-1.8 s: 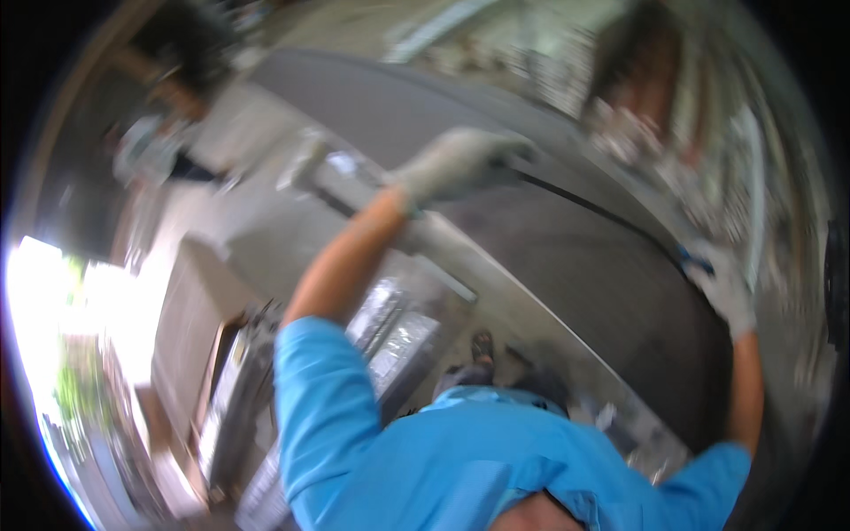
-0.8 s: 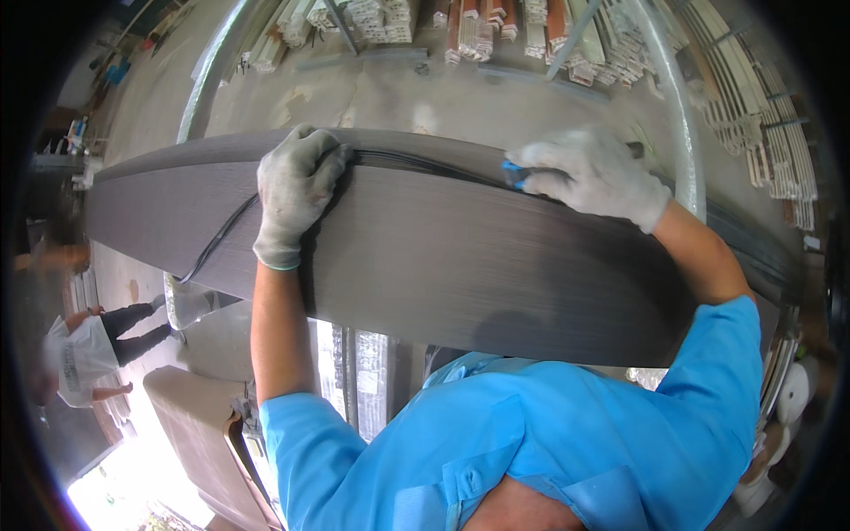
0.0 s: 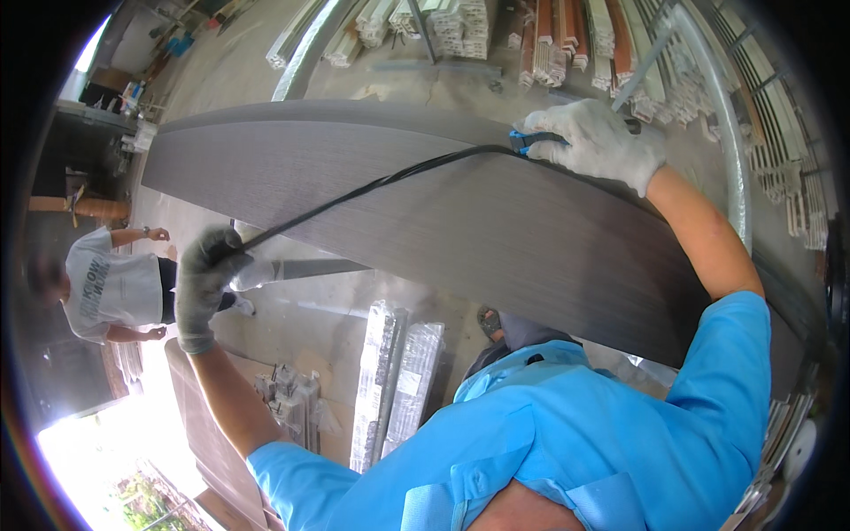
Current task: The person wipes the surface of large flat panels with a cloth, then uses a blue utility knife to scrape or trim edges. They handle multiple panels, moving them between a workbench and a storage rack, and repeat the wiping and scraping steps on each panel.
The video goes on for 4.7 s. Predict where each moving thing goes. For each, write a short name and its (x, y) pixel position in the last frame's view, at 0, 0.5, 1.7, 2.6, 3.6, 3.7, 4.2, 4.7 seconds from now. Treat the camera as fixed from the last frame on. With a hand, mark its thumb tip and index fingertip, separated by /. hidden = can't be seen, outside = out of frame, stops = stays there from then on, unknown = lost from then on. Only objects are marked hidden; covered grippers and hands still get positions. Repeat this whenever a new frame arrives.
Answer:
blue utility knife: (537, 139) (536, 145) (547, 148) (362, 111) (459, 127) (414, 117) (414, 118) (372, 101)
long black edge strip: (345, 198) (351, 140) (343, 134) (331, 115) (343, 124) (341, 124) (334, 122) (319, 113)
left hand: (240, 249)/(235, 230) (271, 151)/(268, 146) (278, 131)/(275, 129) (308, 101)/(300, 111) (303, 102)/(298, 106) (303, 102)/(298, 107) (303, 103)/(299, 108) (309, 97)/(305, 101)
right hand: (534, 151)/(526, 127) (541, 158)/(534, 137) (547, 161)/(541, 136) (370, 118)/(369, 103) (473, 135)/(459, 113) (423, 123)/(416, 106) (417, 122)/(412, 111) (356, 113)/(363, 95)

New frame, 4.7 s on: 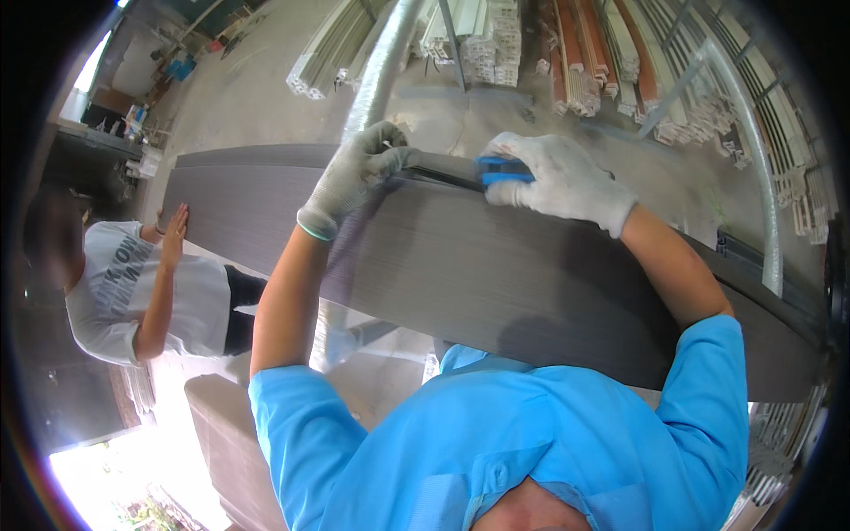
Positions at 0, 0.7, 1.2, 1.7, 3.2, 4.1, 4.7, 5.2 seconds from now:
blue utility knife: (507, 171) (496, 173) (593, 171) (564, 195) (610, 190) (573, 199) (475, 171) (410, 159)
long black edge strip: (432, 174) (324, 155) (385, 176) (387, 182) (390, 153) (395, 183) (376, 172) (362, 168)
left hand: (421, 153)/(408, 155) (266, 168)/(264, 168) (297, 155)/(294, 154) (295, 157)/(287, 163) (295, 134)/(297, 139) (325, 153)/(304, 166) (333, 150)/(318, 162) (334, 151)/(327, 158)
right hand: (490, 185)/(492, 161) (480, 187)/(492, 167) (583, 178)/(585, 160) (566, 207)/(558, 184) (601, 201)/(605, 176) (575, 212)/(567, 186) (477, 180)/(469, 161) (422, 167)/(425, 158)

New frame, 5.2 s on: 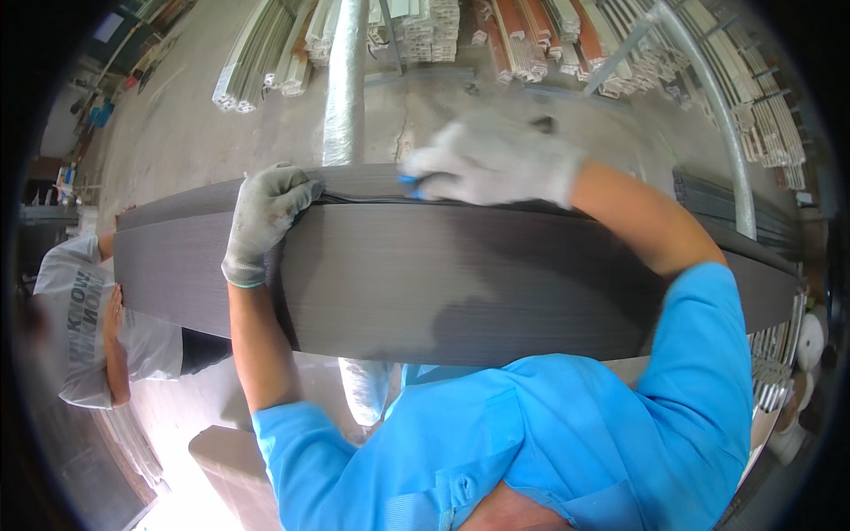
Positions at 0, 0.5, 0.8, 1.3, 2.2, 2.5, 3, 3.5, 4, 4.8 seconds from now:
blue utility knife: (422, 183) (654, 205) (645, 220) (631, 163) (608, 209) (563, 199) (608, 208) (501, 185) (409, 180) (354, 181)
long black edge strip: (356, 199) (394, 195) (397, 200) (376, 202) (398, 207) (383, 206) (392, 205) (376, 199) (353, 197) (324, 194)
left hand: (318, 185)/(308, 193) (315, 185)/(305, 197) (311, 191)/(297, 207) (323, 206)/(317, 188) (318, 200)/(293, 205) (320, 200)/(294, 203) (315, 202)/(296, 205) (324, 196)/(300, 200) (325, 194)/(307, 198) (307, 196)/(299, 191)
right hand: (442, 193)/(439, 179) (647, 220)/(650, 202) (639, 222)/(640, 208) (626, 179)/(629, 147) (614, 218)/(608, 194) (567, 209)/(557, 183) (601, 214)/(593, 191) (508, 199)/(501, 175) (420, 191)/(424, 169) (366, 189)/(368, 174)

